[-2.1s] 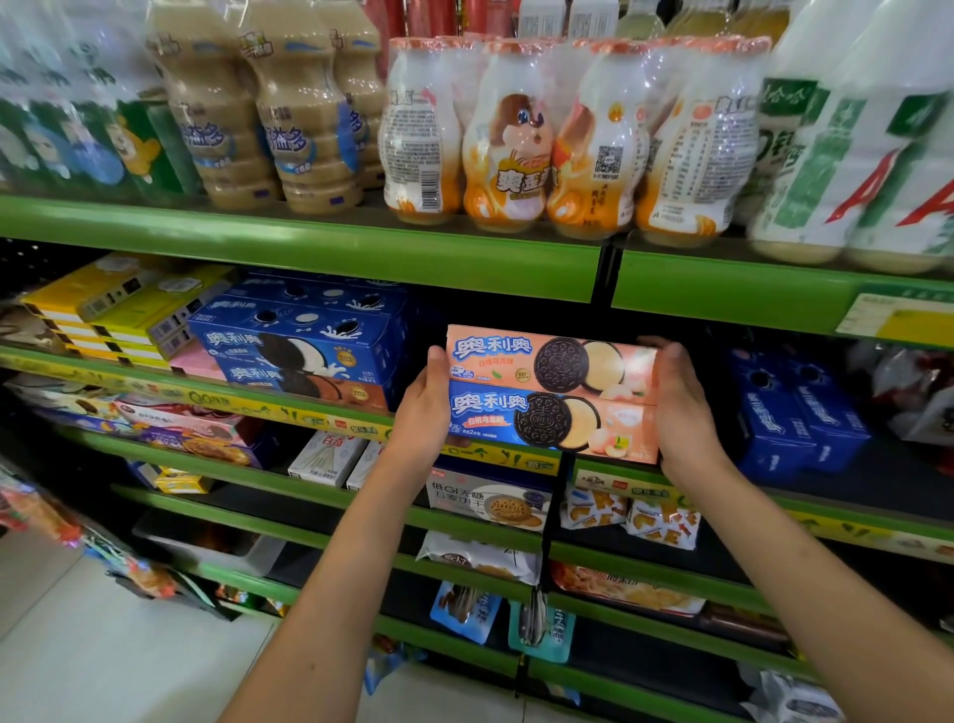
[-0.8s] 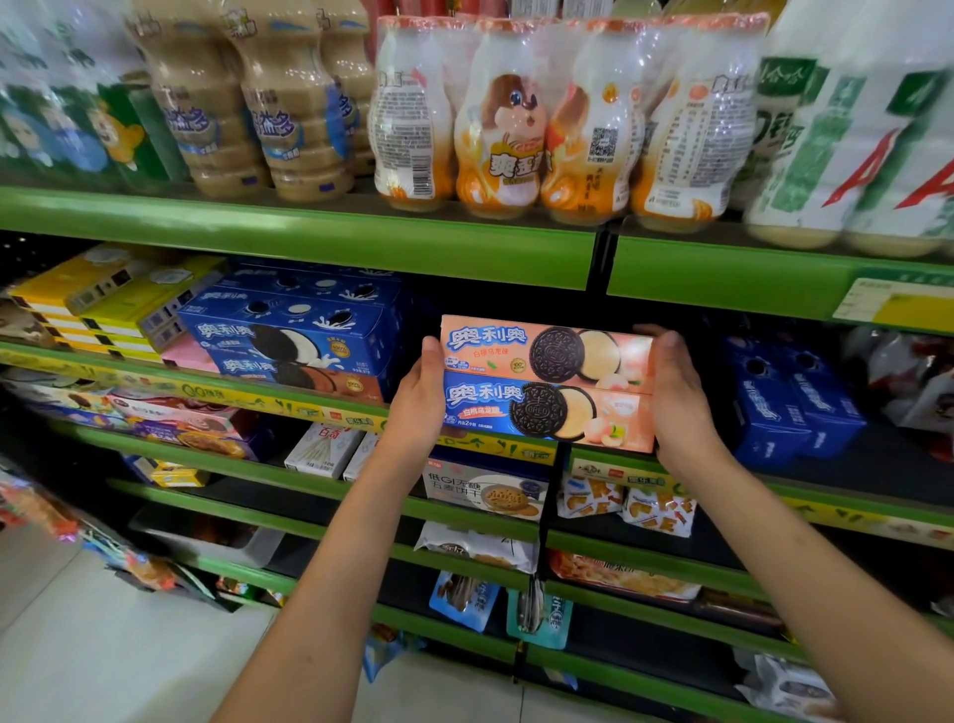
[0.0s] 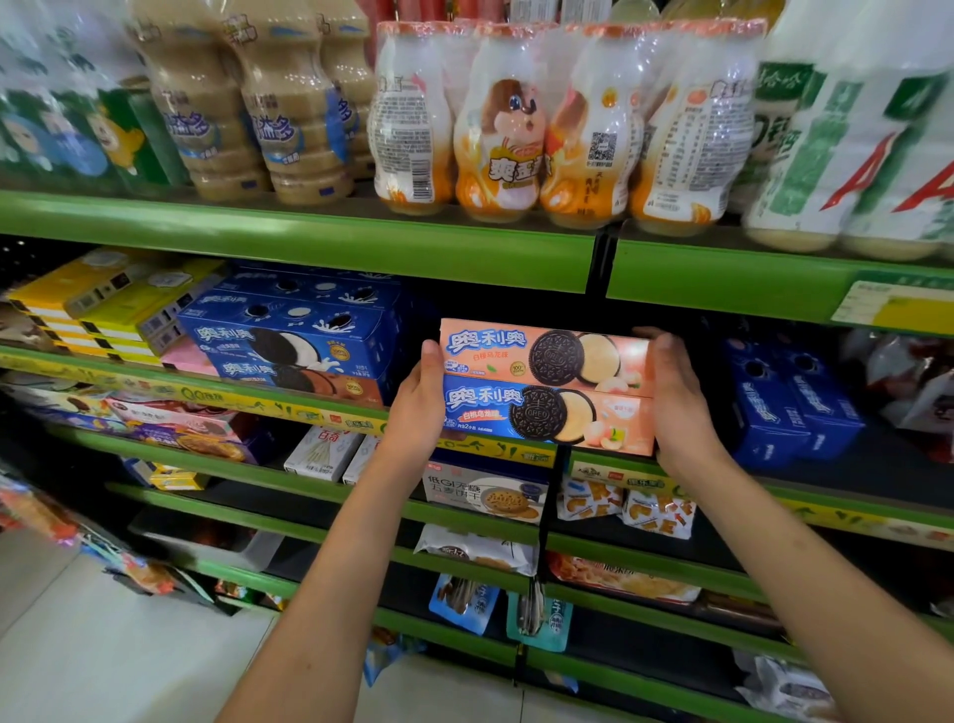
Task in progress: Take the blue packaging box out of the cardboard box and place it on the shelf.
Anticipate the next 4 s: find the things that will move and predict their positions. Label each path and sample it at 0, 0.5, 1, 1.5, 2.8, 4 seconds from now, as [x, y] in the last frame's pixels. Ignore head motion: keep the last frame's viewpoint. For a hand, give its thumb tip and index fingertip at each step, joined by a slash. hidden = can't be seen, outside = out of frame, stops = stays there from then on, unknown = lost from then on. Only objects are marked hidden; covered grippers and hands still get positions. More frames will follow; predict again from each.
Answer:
peach-pink Oreo box: [547, 356] [552, 354] [556, 346] [546, 330] [492, 349] [579, 365]
blue and peach Oreo box: [547, 416] [549, 414] [528, 406] [547, 395] [497, 393] [537, 405]
blue and pink strawberry Oreo box: [820, 398] [820, 398] [820, 398] [820, 398] [820, 398] [841, 387]
left hand: [430, 337]/[463, 364] [443, 336]/[464, 362] [466, 404]/[456, 361] [554, 408]/[552, 375] [530, 424]/[525, 379] [792, 427]/[775, 376]
right hand: [661, 334]/[630, 329] [619, 349]/[632, 330] [613, 352]/[637, 323] [601, 337]/[623, 313] [546, 349]/[532, 335] [806, 445]/[783, 395]

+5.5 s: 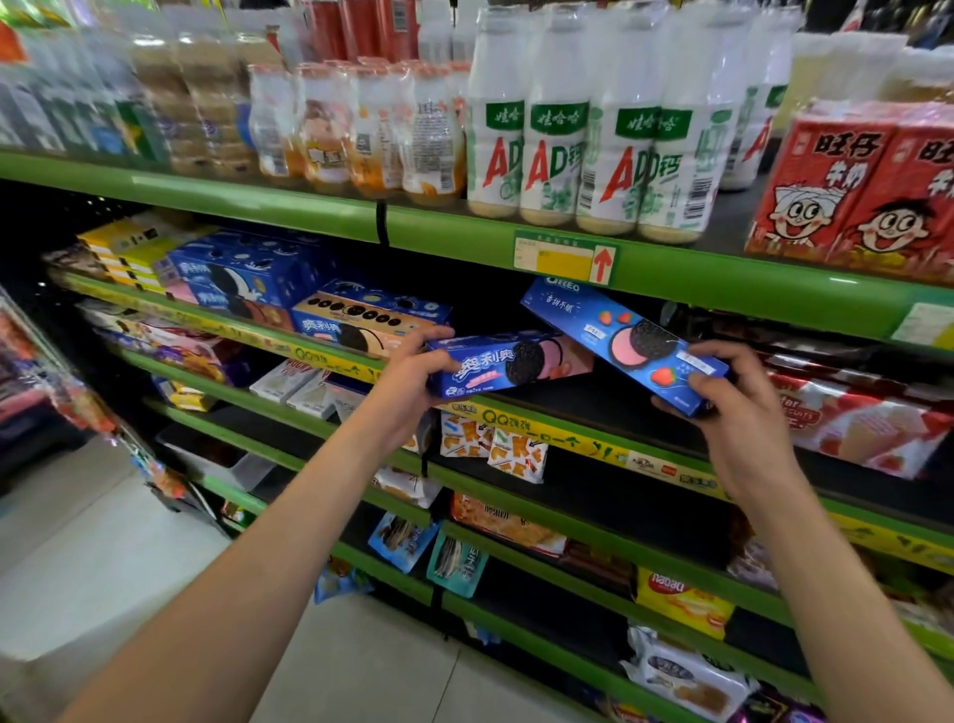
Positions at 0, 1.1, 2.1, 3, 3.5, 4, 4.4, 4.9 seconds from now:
blue and pink strawberry Oreo box: [507, 361] [506, 361] [529, 374] [552, 350] [563, 344] [529, 383] [522, 387] [530, 388]
blue and pink strawberry Oreo box: [623, 341] [560, 345] [554, 345] [551, 312] [558, 304] [525, 331] [523, 329] [535, 329]
left hand: [458, 367]/[458, 335] [489, 366]/[482, 333] [507, 315]/[497, 292] [506, 321]/[472, 279] [508, 345]/[470, 275] [452, 320]/[420, 306] [450, 320]/[434, 307] [461, 331]/[461, 314]
right hand: [682, 377]/[688, 354] [603, 409]/[603, 345] [608, 362]/[616, 328] [625, 289]/[622, 313] [637, 306]/[623, 321] [600, 325]/[604, 330] [593, 329]/[595, 320] [605, 336]/[612, 334]

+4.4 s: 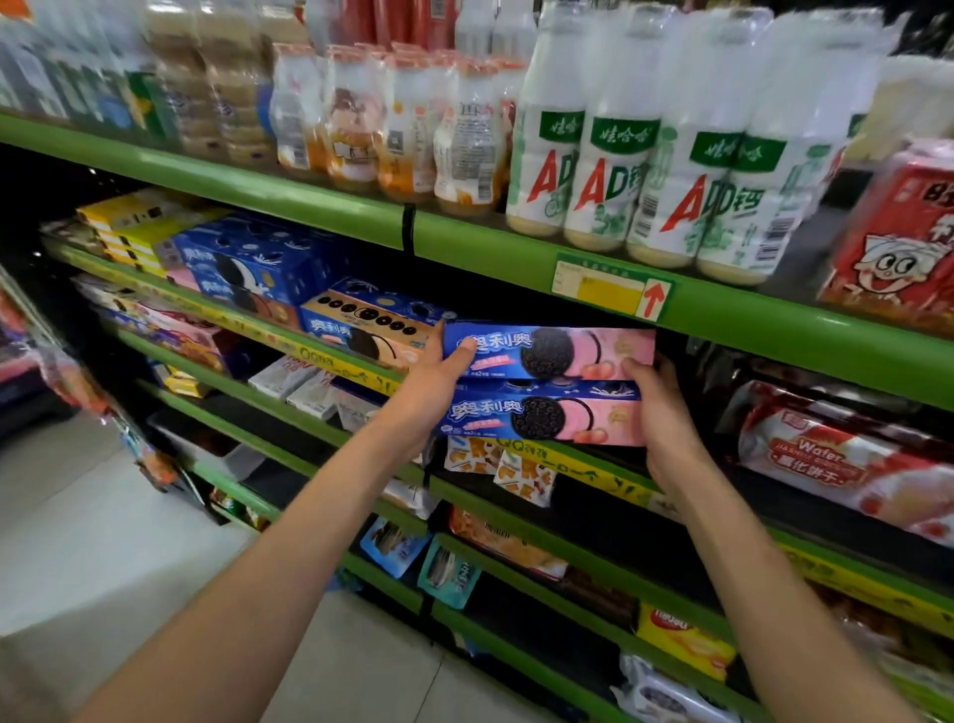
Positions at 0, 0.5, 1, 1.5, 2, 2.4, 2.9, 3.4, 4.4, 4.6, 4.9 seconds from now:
blue and pink strawberry Oreo box: [543, 414] [551, 416] [554, 408] [564, 399] [558, 398] [560, 399] [561, 401] [563, 393] [564, 401] stops
blue and pink strawberry Oreo box: [549, 352] [561, 353] [566, 344] [577, 340] [574, 349] stops
left hand: [472, 338]/[454, 320] [482, 349]/[483, 332] [489, 321]/[486, 320] [488, 298]/[497, 312] [496, 320]/[500, 321] [490, 317]/[509, 330] [485, 300]/[513, 326] [495, 291]/[518, 326] [492, 300]/[514, 328] stops
right hand: [624, 359]/[625, 347] [635, 367]/[640, 362] [640, 363]/[643, 361] [649, 364]/[656, 363] [666, 340]/[657, 366] [663, 339]/[650, 364] [655, 343]/[642, 369] [664, 336]/[648, 370] [692, 346]/[641, 352] stops

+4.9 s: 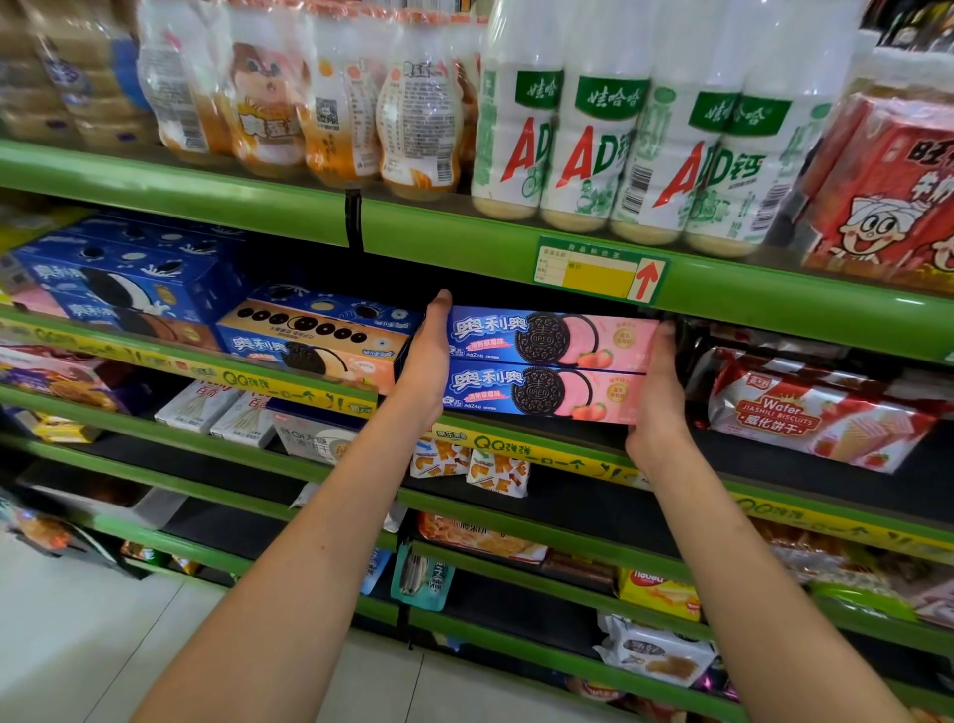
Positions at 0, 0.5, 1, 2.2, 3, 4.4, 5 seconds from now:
blue and pink strawberry Oreo box: [543, 392] [541, 393] [540, 393] [541, 393] [541, 390] [546, 404] [523, 368]
left hand: [450, 293]/[478, 324] [449, 294]/[475, 322] [450, 294]/[476, 321] [451, 294]/[478, 322] [449, 287]/[469, 310] [508, 413]/[502, 348] [441, 353]/[438, 316]
right hand: [663, 321]/[610, 337] [663, 320]/[608, 335] [662, 321]/[609, 334] [663, 320]/[611, 329] [659, 321]/[608, 334] [574, 383]/[588, 342] [570, 414]/[584, 312]

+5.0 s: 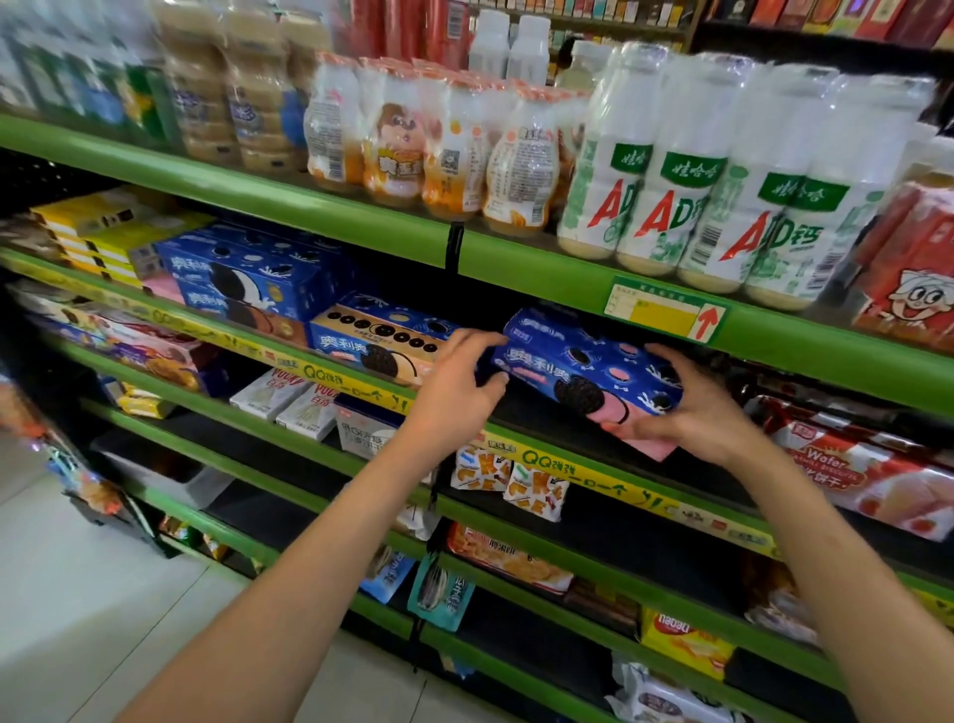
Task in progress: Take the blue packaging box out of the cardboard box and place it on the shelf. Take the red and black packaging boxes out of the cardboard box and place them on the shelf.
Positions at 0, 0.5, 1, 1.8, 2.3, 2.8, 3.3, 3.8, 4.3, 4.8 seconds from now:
blue and pink strawberry Oreo box: [581, 391] [396, 327] [379, 322] stops
blue and pink strawberry Oreo box: [599, 353] [417, 293] [398, 288] [402, 284] [404, 292] stops
left hand: [506, 369]/[507, 337] [360, 386]/[367, 377] [353, 395]/[361, 386] [399, 392]/[408, 384] [310, 438]/[318, 426] outside outside outside outside outside
right hand: [618, 439]/[637, 349] [441, 362]/[452, 296] [420, 359]/[437, 286] [418, 347]/[434, 276] [455, 415]/[450, 386] outside outside outside outside outside

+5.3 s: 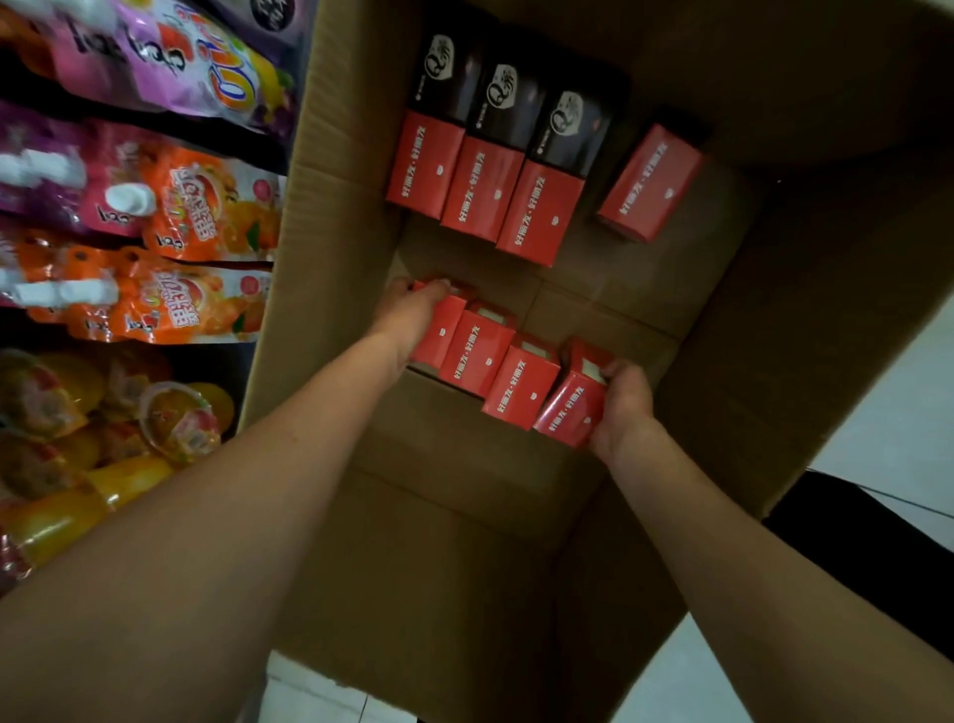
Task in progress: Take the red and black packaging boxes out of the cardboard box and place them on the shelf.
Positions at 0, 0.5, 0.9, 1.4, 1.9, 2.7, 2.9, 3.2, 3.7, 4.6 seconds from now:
row of four red snack boxes: [504, 368] [488, 379] [507, 398] hidden hidden hidden hidden hidden hidden hidden
left hand: [448, 279]/[432, 282] [435, 296]/[424, 300] [394, 291]/[395, 285] unknown
right hand: [597, 366]/[571, 371] [562, 384]/[539, 384] [641, 432]/[612, 426] unknown

